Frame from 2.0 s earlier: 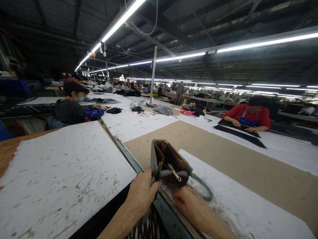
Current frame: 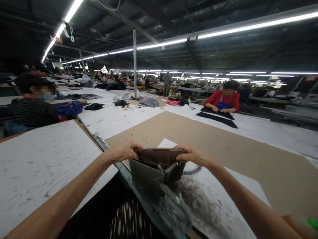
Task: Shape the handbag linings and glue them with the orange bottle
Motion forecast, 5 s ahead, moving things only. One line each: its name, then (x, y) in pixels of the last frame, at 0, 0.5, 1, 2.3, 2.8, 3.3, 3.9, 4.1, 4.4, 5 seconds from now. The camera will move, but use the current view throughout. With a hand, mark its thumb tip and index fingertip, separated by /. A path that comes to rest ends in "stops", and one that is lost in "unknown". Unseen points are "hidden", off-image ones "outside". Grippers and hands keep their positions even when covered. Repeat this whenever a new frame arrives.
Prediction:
olive handbag with brown lining: (157, 173) (164, 170) (164, 168) (166, 172) (162, 173) (164, 171) stops
left hand: (136, 158)/(145, 157) (161, 152)/(163, 145) (168, 159)/(173, 157) (160, 153)/(159, 154) (152, 157)/(156, 145) (157, 154)/(158, 151) (157, 151)/(154, 153) (156, 151)/(155, 153) (156, 151)/(154, 153) (156, 149)/(157, 147)
right hand: (179, 160)/(173, 155) (180, 161)/(175, 156) (179, 159)/(176, 156) (180, 156)/(178, 159) (180, 156)/(178, 159) (180, 154)/(178, 157) (181, 153)/(179, 158) (180, 153)/(180, 159) (180, 153)/(178, 159) (182, 154)/(179, 155)

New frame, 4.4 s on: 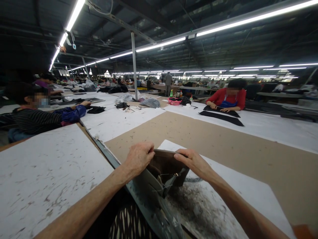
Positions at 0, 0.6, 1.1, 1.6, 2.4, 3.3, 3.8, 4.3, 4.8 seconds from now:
olive handbag with brown lining: (161, 177) (161, 175) (161, 176) (158, 179) (154, 179) (156, 178) (155, 176) stops
left hand: (152, 153)/(150, 155) (152, 152)/(153, 149) (153, 153)/(155, 154) (153, 154)/(155, 155) (144, 160)/(143, 150) (142, 157)/(141, 161) (141, 154)/(140, 158) (140, 152)/(139, 153) (141, 153)/(143, 154)
right hand: (176, 156)/(176, 161) (179, 156)/(176, 157) (183, 156)/(181, 161) (174, 155)/(173, 159) (159, 154)/(163, 158) (159, 151)/(163, 154) stops

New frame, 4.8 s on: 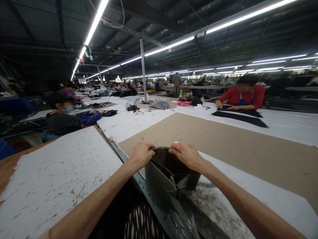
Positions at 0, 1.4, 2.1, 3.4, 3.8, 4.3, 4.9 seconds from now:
olive handbag with brown lining: (169, 176) (169, 181) (186, 196) (171, 171) (176, 171) (174, 171) (175, 178)
left hand: (153, 153)/(155, 154) (151, 154)/(150, 156) (174, 150)/(169, 138) unknown
right hand: (171, 150)/(175, 155) (160, 152)/(162, 155) (182, 154)/(186, 160) (194, 160)/(187, 154) (195, 159)/(192, 159) (192, 161)/(191, 159) (191, 159)/(188, 159)

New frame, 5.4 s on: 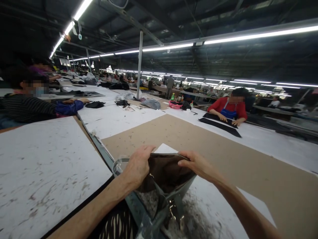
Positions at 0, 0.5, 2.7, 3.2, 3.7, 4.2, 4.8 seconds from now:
left hand: (145, 160)/(156, 149) (148, 166)/(159, 158) unknown
right hand: (180, 164)/(175, 160) (174, 167)/(166, 160) (170, 170)/(169, 170) (171, 164)/(168, 164) (169, 164)/(172, 166) (169, 157)/(171, 162) (168, 156)/(172, 161)

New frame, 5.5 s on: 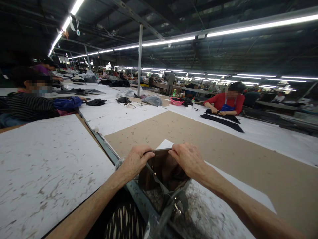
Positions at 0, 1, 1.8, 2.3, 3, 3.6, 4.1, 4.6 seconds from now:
left hand: (154, 154)/(156, 158) (165, 154)/(167, 156) (159, 155)/(168, 154) (161, 157)/(168, 157) (172, 153)/(171, 157) (171, 152)/(174, 154) (155, 152)/(154, 156) (150, 153)/(150, 157)
right hand: (171, 151)/(176, 156) (187, 162)/(185, 151) (184, 160)/(183, 163) (184, 161)/(185, 163) (179, 158)/(180, 160) (176, 154)/(176, 156) (174, 151)/(180, 157) (154, 154)/(154, 156)

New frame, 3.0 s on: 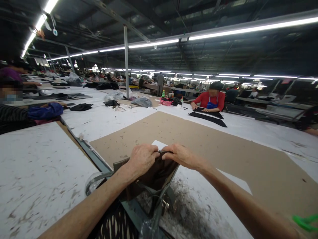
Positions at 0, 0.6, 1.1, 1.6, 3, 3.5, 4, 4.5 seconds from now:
olive handbag with brown lining: (149, 179) (149, 177) (146, 177) (144, 183) (155, 200) (128, 167) (123, 167) (127, 169)
left hand: (158, 153)/(156, 157) (156, 152)/(160, 154) (141, 155)/(140, 158) (135, 156)/(135, 160) (113, 210)/(114, 222) (98, 175)/(96, 188) (108, 165)/(100, 151) (112, 144)/(113, 146)
right hand: (164, 157)/(165, 159) (161, 154)/(161, 156) (159, 151)/(165, 157) (139, 157)/(140, 158) (165, 160)/(171, 165) (133, 140)/(136, 141) (133, 155)/(136, 157) (136, 149)/(139, 156)

